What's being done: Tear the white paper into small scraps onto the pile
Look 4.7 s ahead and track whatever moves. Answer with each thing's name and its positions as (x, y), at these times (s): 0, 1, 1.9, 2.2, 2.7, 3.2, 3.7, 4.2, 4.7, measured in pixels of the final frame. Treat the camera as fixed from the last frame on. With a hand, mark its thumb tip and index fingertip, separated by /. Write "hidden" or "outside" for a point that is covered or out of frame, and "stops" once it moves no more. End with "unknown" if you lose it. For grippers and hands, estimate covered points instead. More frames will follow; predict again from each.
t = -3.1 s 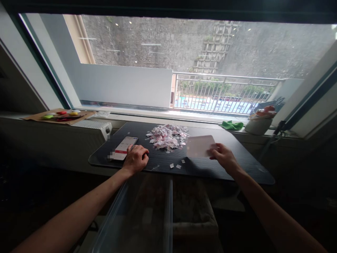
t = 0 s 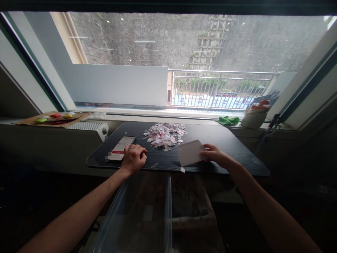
white plastic scraper card: (191, 153) (185, 140) (180, 142) (180, 143) (180, 144) (190, 143) (198, 147) (194, 153) (191, 151)
right hand: (199, 154)/(199, 149) (191, 144)/(194, 140) (187, 146)/(190, 142) (187, 147)/(189, 141) (187, 147)/(189, 141) (197, 147)/(200, 142) (207, 149)/(207, 145) (202, 155)/(202, 150) (200, 152)/(200, 148)

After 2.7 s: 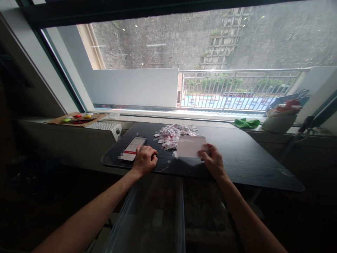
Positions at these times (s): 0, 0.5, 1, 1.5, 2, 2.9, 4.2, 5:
white plastic scraper card: (192, 147) (203, 147) (212, 151) (208, 158) (204, 155) (187, 151) (185, 157) (182, 155)
right hand: (200, 151)/(203, 145) (212, 152)/(214, 146) (222, 154)/(223, 149) (218, 160)/(216, 155) (215, 158)/(215, 152) (194, 155)/(196, 150) (193, 159)/(194, 155) (190, 158)/(192, 153)

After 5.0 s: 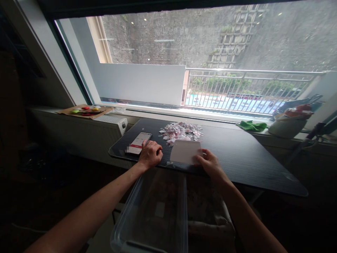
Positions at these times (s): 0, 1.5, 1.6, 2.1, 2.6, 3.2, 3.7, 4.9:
white plastic scraper card: (186, 153) (191, 157) (193, 158) (197, 143) (200, 146) (201, 148) (201, 149) (200, 154)
right hand: (194, 156)/(196, 151) (199, 160)/(201, 155) (200, 162)/(202, 156) (206, 148)/(209, 144) (208, 150)/(211, 145) (213, 152)/(213, 146) (212, 152)/(213, 147) (214, 154)/(212, 150)

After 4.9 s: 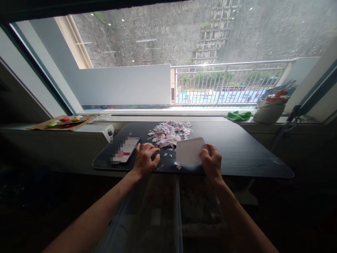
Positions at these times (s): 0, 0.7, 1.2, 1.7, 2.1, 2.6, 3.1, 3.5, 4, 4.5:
white plastic scraper card: (191, 152) (193, 149) (201, 148) (195, 150) (195, 153) (194, 155) (195, 153) (194, 153) (193, 153) (192, 145)
right hand: (204, 150)/(202, 146) (205, 148)/(203, 145) (213, 147)/(210, 143) (207, 147)/(204, 144) (207, 149)/(203, 146) (206, 149)/(203, 147) (207, 149)/(204, 145) (206, 148)/(203, 145) (206, 148)/(204, 145) (199, 150)/(203, 146)

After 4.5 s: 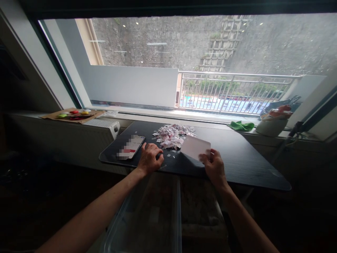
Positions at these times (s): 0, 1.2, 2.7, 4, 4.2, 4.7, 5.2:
white plastic scraper card: (195, 148) (189, 154) (181, 159) (182, 160) (177, 155) (172, 159) (191, 148)
left hand: (162, 155)/(163, 155) (156, 152)/(161, 151) (152, 153)/(155, 151) stops
right hand: (201, 154)/(206, 151) (195, 160)/(197, 158) (190, 164)/(190, 160) (192, 165)/(192, 162) (185, 160)/(186, 157) (183, 162)/(182, 159) (198, 154)/(199, 151)

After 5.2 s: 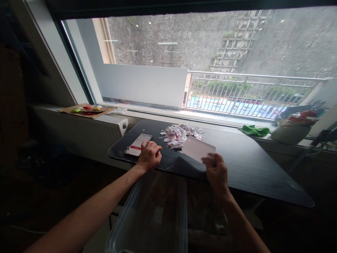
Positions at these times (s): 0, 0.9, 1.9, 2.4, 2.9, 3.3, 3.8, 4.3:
white plastic scraper card: (199, 150) (193, 150) (183, 157) (187, 158) (182, 158) (181, 159) (207, 142) (201, 147)
right hand: (206, 157)/(208, 154) (202, 156)/(203, 153) (193, 162)/(192, 158) (198, 160)/(196, 155) (192, 162)/(191, 157) (192, 163)/(190, 158) (213, 148)/(214, 147) (210, 151)/(210, 147)

